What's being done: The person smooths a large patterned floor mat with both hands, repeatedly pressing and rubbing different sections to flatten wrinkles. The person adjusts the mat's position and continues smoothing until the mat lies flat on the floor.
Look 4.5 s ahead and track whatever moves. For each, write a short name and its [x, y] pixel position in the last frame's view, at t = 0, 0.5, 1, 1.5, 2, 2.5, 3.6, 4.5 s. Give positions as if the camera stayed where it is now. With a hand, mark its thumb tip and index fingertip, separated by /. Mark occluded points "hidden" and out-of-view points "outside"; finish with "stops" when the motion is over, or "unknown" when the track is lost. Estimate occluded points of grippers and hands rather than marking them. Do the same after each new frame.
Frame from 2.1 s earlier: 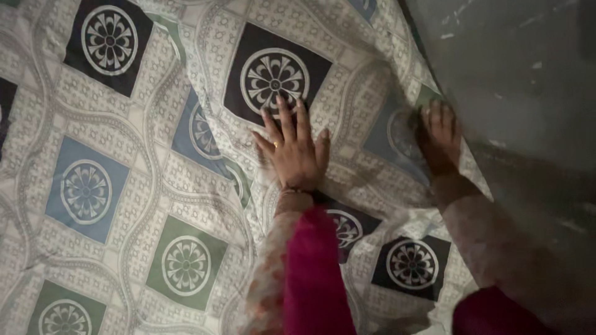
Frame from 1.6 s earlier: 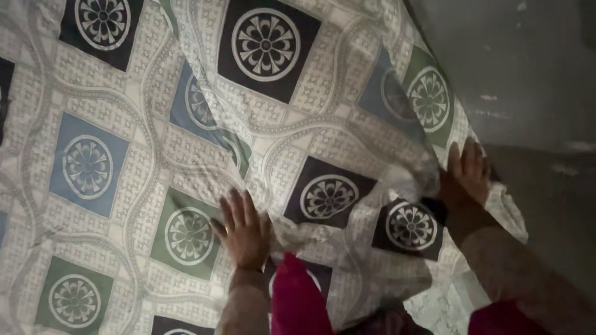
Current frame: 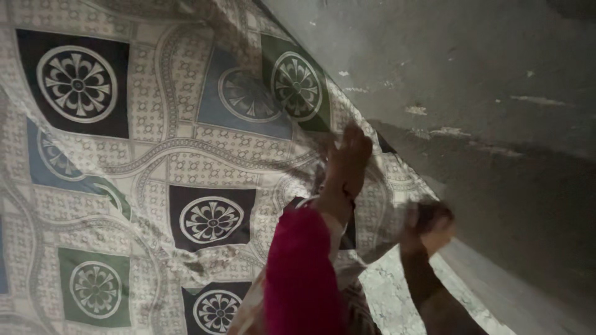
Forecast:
left hand: [356, 164]/[366, 138] [364, 196]/[375, 167] [393, 189]/[410, 175] [391, 202]/[403, 176] [363, 218]/[358, 181] [351, 163]/[354, 145] [319, 95]/[323, 81] [337, 157]/[341, 127]
right hand: [414, 207]/[432, 206] [434, 206]/[420, 202] [436, 223]/[425, 220] [385, 217]/[410, 181] [388, 201]/[415, 181] [354, 194]/[355, 177] [307, 129]/[317, 100] [340, 162]/[353, 128]

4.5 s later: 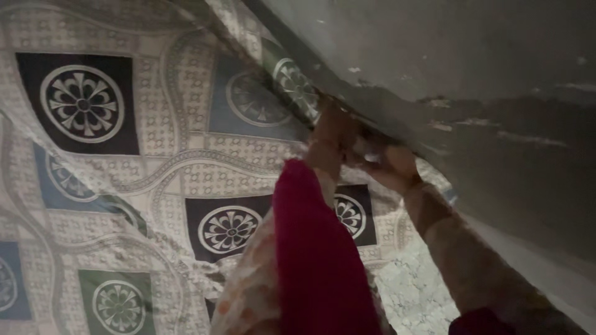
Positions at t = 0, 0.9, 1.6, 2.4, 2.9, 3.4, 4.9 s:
large patterned cloth mat: [194, 190] [193, 188] [195, 190] [190, 185] [194, 183] [191, 180] outside
left hand: [351, 154]/[352, 123] [391, 188]/[399, 154] [399, 205]/[407, 164] [405, 227]/[405, 178] [385, 239]/[391, 191] [383, 236]/[386, 193] outside
right hand: [354, 160]/[365, 123] [391, 190]/[411, 156] [447, 195]/[423, 194] [431, 218]/[434, 216] [461, 206]/[439, 192] [441, 184]/[433, 194] outside

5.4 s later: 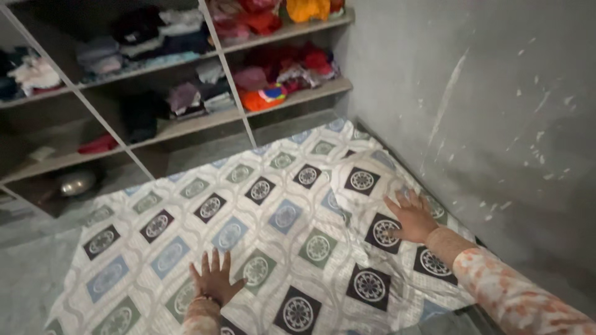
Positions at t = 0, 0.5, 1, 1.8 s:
left hand: [246, 283]/[227, 252] [209, 295]/[189, 259] [197, 297]/[176, 260] [195, 294]/[174, 255]
right hand: [389, 234]/[386, 196] [374, 234]/[371, 189] [373, 235]/[369, 187] [362, 236]/[359, 183]

